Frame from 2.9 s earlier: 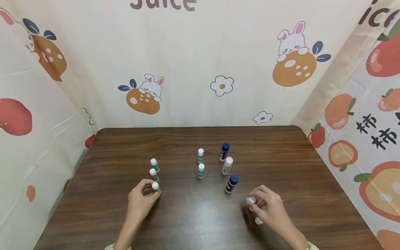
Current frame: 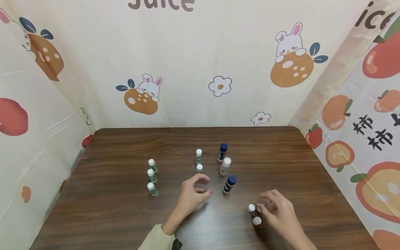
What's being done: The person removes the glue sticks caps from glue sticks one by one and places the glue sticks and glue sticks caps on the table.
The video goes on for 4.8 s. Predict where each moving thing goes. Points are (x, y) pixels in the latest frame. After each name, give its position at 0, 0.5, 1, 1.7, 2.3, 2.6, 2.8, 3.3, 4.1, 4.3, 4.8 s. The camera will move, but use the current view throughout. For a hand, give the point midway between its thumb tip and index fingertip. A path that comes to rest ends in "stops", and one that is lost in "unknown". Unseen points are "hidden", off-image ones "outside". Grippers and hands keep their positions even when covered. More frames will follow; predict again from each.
large dark blue glue stick: (228, 187) (228, 187) (228, 186) (229, 185) (227, 185) (227, 185) (226, 184) (224, 186) (223, 188) (223, 188) (218, 189)
dark blue cap: (232, 180) (232, 180) (232, 180) (233, 180) (237, 181) (239, 181) (240, 182) (238, 185) (241, 187) (242, 187) (247, 187)
left hand: (210, 187) (219, 188) (227, 187) (232, 187) (232, 186) (232, 186) (231, 186) (229, 188) (226, 191) (225, 191) (220, 192)
right hand: (260, 205) (255, 198) (248, 192) (242, 185) (237, 183) (235, 183) (235, 185) (234, 188) (236, 191) (237, 190) (241, 190)

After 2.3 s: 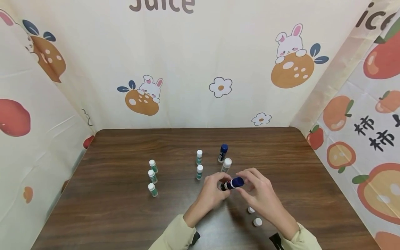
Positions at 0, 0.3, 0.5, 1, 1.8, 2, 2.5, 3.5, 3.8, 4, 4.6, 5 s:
large dark blue glue stick: (227, 185) (227, 185) (226, 184) (225, 187) (223, 189) (224, 189) (218, 190) (195, 196) (187, 198) (184, 199) (171, 202) (159, 204)
dark blue cap: (238, 182) (239, 182) (240, 183) (238, 186) (241, 188) (243, 188) (247, 188) (253, 193) (253, 194) (254, 195) stops
left hand: (232, 187) (232, 187) (231, 187) (230, 189) (227, 192) (226, 192) (221, 193) (197, 200) (189, 202) (185, 203) (173, 206) (161, 207)
right hand: (238, 183) (236, 184) (235, 186) (234, 189) (237, 191) (237, 191) (242, 191) (250, 195) (251, 197) (251, 198) stops

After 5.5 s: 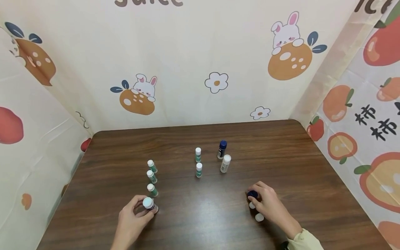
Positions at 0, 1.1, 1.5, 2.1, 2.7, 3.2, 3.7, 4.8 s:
small white cap: (199, 166) (199, 166) (199, 166) (199, 166) (199, 166) (198, 166) (199, 166) (207, 172)
left hand: (152, 208) (156, 198) (172, 193) (190, 183) (193, 176) (197, 172) (200, 171) (206, 177)
right hand: (249, 196) (250, 196) (251, 196) (248, 194) (244, 193) (241, 191) (238, 189) (225, 180)

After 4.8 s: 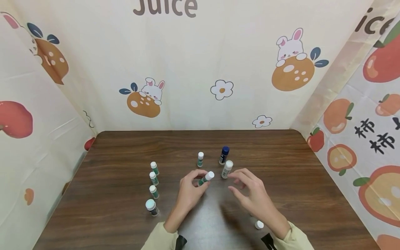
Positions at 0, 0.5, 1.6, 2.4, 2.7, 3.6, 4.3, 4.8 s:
small green glue stick: (204, 180) (205, 183) (202, 187) (203, 188) (203, 186) (195, 176) (184, 168) (179, 167)
small white cap: (210, 176) (213, 179) (213, 185) (216, 187) (218, 188) (229, 190) (238, 195) (247, 197)
left hand: (209, 180) (212, 183) (211, 188) (210, 190) (207, 187) (196, 176) (185, 167) (179, 167)
right hand: (229, 184) (222, 182) (209, 189) (211, 190) (215, 191) (226, 193) (235, 198) (244, 201)

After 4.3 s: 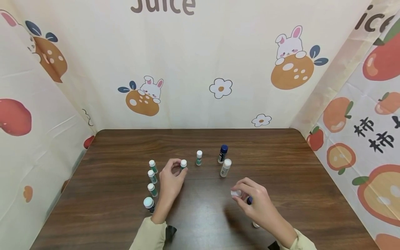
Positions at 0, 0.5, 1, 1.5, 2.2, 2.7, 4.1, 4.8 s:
small white cap: (236, 193) (244, 196) (251, 198) (259, 200) (261, 201) (266, 201) (267, 204) hidden
small green glue stick: (199, 160) (199, 160) (199, 160) (199, 160) (199, 160) (199, 159) (200, 161) (202, 168)
small white cap: (199, 153) (199, 153) (199, 153) (199, 153) (199, 153) (199, 154) (202, 154) (206, 162)
left hand: (184, 166) (178, 165) (176, 165) (183, 159) (189, 160) (197, 156) (202, 160) (205, 168)
right hand: (233, 197) (241, 199) (248, 201) (256, 203) (260, 203) (264, 203) (266, 203) (254, 190)

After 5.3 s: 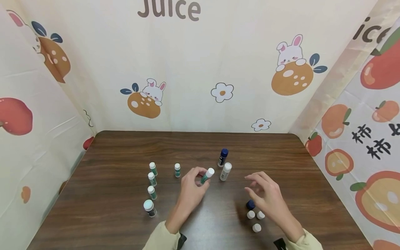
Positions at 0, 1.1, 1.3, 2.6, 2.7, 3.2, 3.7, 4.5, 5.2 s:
small green glue stick: (205, 178) (209, 195) (208, 195) (192, 184) (190, 184) (182, 179) (177, 179) (176, 180) hidden
small white cap: (210, 172) (221, 192) (220, 193) (232, 191) (233, 191) (237, 194) (244, 197) (250, 204) (260, 213)
left hand: (209, 178) (216, 196) (214, 197) (193, 186) (191, 185) (184, 180) (178, 179) (176, 179) (191, 173)
right hand: (246, 186) (217, 195) (214, 197) (228, 195) (229, 195) (234, 198) (242, 201) (249, 208) (256, 216)

